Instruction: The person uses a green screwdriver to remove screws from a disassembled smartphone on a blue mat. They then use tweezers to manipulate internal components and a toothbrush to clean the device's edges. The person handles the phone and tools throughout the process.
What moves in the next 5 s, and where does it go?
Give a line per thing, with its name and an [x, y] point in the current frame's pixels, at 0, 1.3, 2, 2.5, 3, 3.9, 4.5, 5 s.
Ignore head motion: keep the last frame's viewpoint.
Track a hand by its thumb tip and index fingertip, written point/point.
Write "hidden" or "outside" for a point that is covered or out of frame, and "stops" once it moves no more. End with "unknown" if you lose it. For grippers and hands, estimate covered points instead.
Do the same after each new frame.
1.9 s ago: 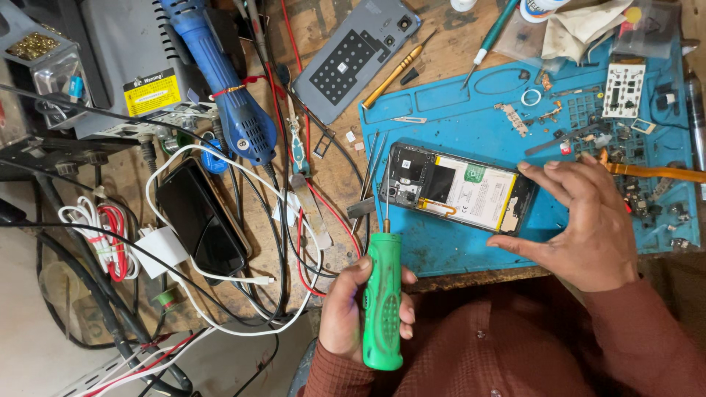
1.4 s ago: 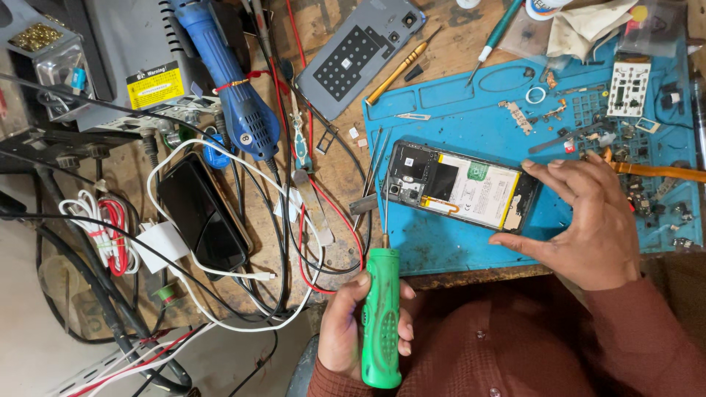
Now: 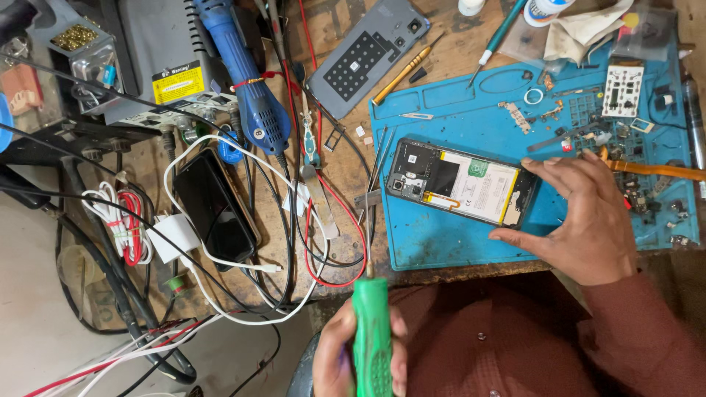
green screwdriver: [372, 322] [314, 215] [317, 206] [315, 216] stops
disassembled smartphone: [461, 184] [450, 192] [449, 187] [511, 175] [493, 204] [502, 217] [539, 221] [535, 206]
left hand: [342, 314]/[381, 300] [331, 226]/[284, 197] [331, 230]/[293, 207] [415, 292]/[390, 264] [487, 274]/[429, 219] [499, 304]/[431, 234] [488, 306]/[455, 249] [448, 279]/[417, 258]
right hand: [495, 237]/[530, 165] [452, 257]/[513, 203] [449, 241]/[500, 175] [571, 191]/[460, 195] [558, 218]/[455, 204] [572, 234]/[480, 204] [601, 234]/[501, 181] [506, 200]/[441, 168]

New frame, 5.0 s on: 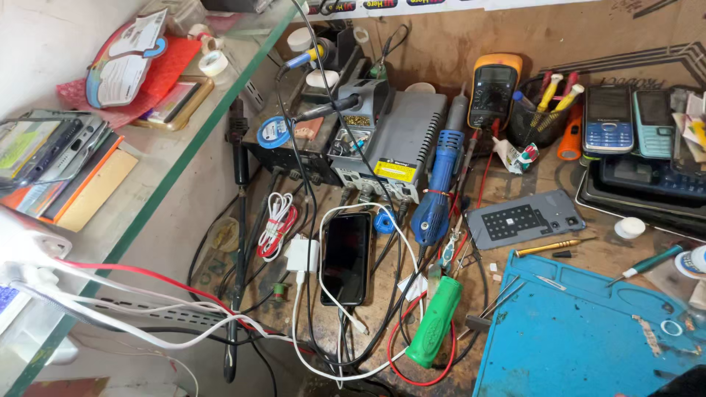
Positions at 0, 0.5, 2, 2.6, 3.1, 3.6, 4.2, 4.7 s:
green screwdriver: [440, 309] [440, 309] [432, 293] [479, 224] [485, 213] stops
left hand: outside/[536, 380] outside [441, 331]/[421, 293] [473, 253]/[468, 219] [480, 246]/[473, 214] [488, 315]/[486, 289] [516, 396]/[544, 383] outside/[543, 386]
right hand: [623, 391]/[560, 332] outside/[563, 368] outside/[664, 362] outside/[661, 361] outside/[660, 357] outside/[658, 375] outside/[664, 385] outside/[672, 380]

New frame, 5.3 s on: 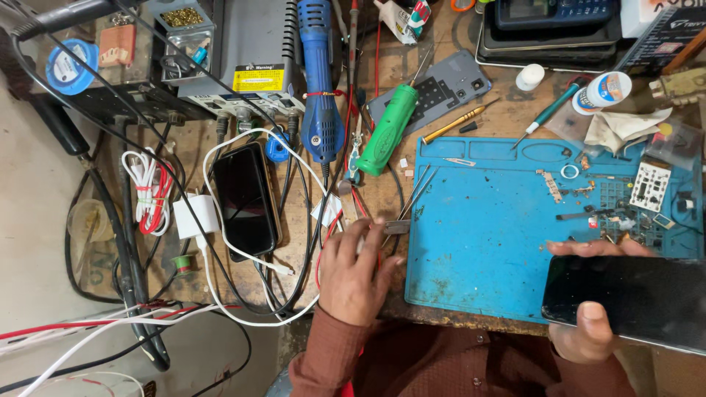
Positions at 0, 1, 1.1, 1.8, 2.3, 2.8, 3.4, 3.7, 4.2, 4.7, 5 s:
disassembled smartphone: [629, 300] [507, 327] [508, 328] [600, 293] [497, 249] [491, 237] [498, 230] [504, 225] [498, 224] [498, 224] [506, 223]
white toothbrush: [357, 138] [357, 138] [357, 138] [357, 138] [357, 138] [357, 138] [357, 138] [357, 138] [357, 138] [347, 131] [343, 129]
left hand: [391, 255]/[374, 220] [444, 278]/[411, 221] [443, 279]/[411, 220] [512, 320]/[509, 243] [495, 306]/[460, 230] [501, 291]/[451, 231] [498, 307]/[477, 252] [489, 295]/[475, 255] [378, 214]/[366, 192] [337, 163]/[336, 163] [341, 160]/[332, 165]
right hand: [588, 299]/[631, 245] [490, 303]/[542, 258] [489, 307]/[542, 258] [518, 317]/[549, 240] [486, 271]/[479, 252] [544, 291]/[565, 254] [534, 352]/[541, 310] [540, 367]/[541, 327] [542, 367]/[538, 330] [517, 306]/[509, 263] [531, 301]/[465, 258]

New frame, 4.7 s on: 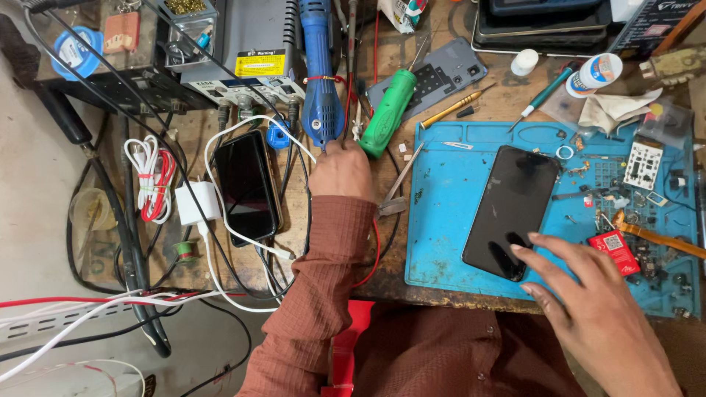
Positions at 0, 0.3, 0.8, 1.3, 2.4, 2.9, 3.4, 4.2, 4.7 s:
disassembled smartphone: [511, 213] [517, 209] [519, 203] [552, 194] [560, 238] [554, 239] [548, 240] [548, 240] [544, 246]
white toothbrush: [356, 124] [353, 121] [345, 173] [424, 229] [476, 275] [485, 288] [469, 287] [470, 288] [482, 293]
left hand: [348, 154]/[347, 154] [352, 150]/[343, 155] [335, 205]/[332, 204] [382, 256]/[417, 234] [448, 299]/[487, 262] [461, 309]/[495, 275] [440, 305]/[486, 270] [434, 315]/[480, 274] [431, 324]/[478, 287]
right hand: [527, 291]/[519, 248] [542, 285]/[476, 243] [506, 261]/[464, 242] [529, 237]/[493, 220] [565, 266]/[573, 255] [565, 269]/[565, 252] [570, 273]/[557, 253] [567, 277]/[552, 257] [563, 278]/[559, 257]

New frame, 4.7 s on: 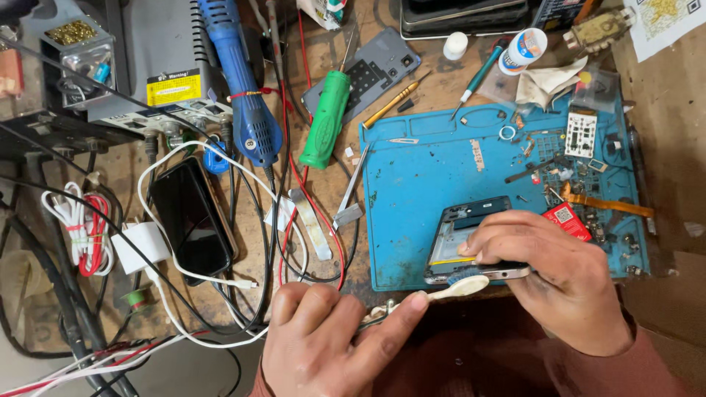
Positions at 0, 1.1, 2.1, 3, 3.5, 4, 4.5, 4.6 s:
disassembled smartphone: [474, 240] [518, 253] [504, 243] [494, 255] [481, 264] [483, 267] [519, 252] [523, 252]
white toothbrush: [425, 299] [451, 350] [298, 189] [305, 198] stops
metal tweezers: [352, 182] [352, 182] [352, 182] [358, 168] [368, 201] [439, 260] [426, 256] [430, 261]
left hand: [377, 344]/[414, 300] [437, 337]/[438, 317] [301, 208]/[298, 191] [359, 180]/[346, 179] [367, 207]/[364, 193] [423, 268]/[436, 246] [425, 262]/[420, 241] [427, 272]/[423, 246]
right hand: [498, 267]/[489, 251] [509, 295]/[537, 280] [514, 260]/[541, 247] [491, 283]/[513, 267] [473, 296]/[483, 283] [481, 305]/[472, 260] [513, 280]/[524, 241] [515, 288]/[520, 259]

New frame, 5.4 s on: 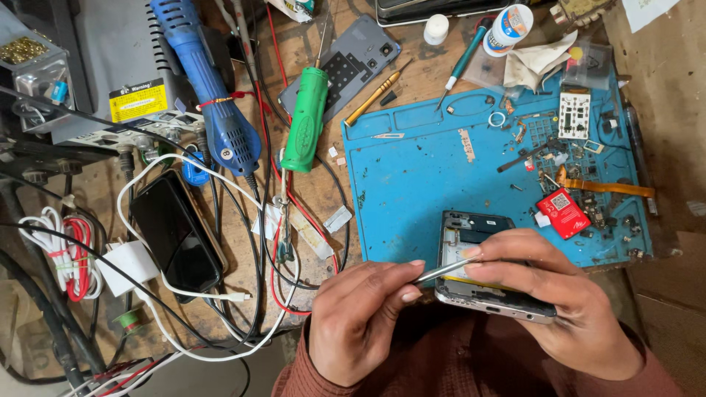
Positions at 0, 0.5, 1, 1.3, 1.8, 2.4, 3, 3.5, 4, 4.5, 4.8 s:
disassembled smartphone: [488, 265] [502, 260] [496, 257] [499, 261] [517, 263] [504, 264] [493, 257] stops
metal tweezers: [425, 277] [402, 275] [406, 345] [384, 355] [470, 389] [470, 372] [457, 355] [459, 340] [450, 348] [432, 351] [428, 352]
left hand: [415, 290]/[414, 268] [389, 286]/[390, 266] [387, 366]/[408, 345] [407, 367]/[408, 335] outside/[450, 375] outside/[461, 381] [463, 386]/[461, 365] [462, 362]/[459, 353] [458, 374]/[439, 355] [452, 360]/[422, 347] [449, 365]/[415, 351]
right hand: [487, 311]/[474, 272] [501, 293]/[508, 234] [492, 281]/[495, 259] [488, 300]/[502, 273] [499, 285]/[525, 271] [478, 300]/[502, 274] [481, 277]/[482, 254] [488, 286]/[480, 258] [493, 285]/[481, 257] [474, 293]/[479, 260] [485, 291]/[480, 259]

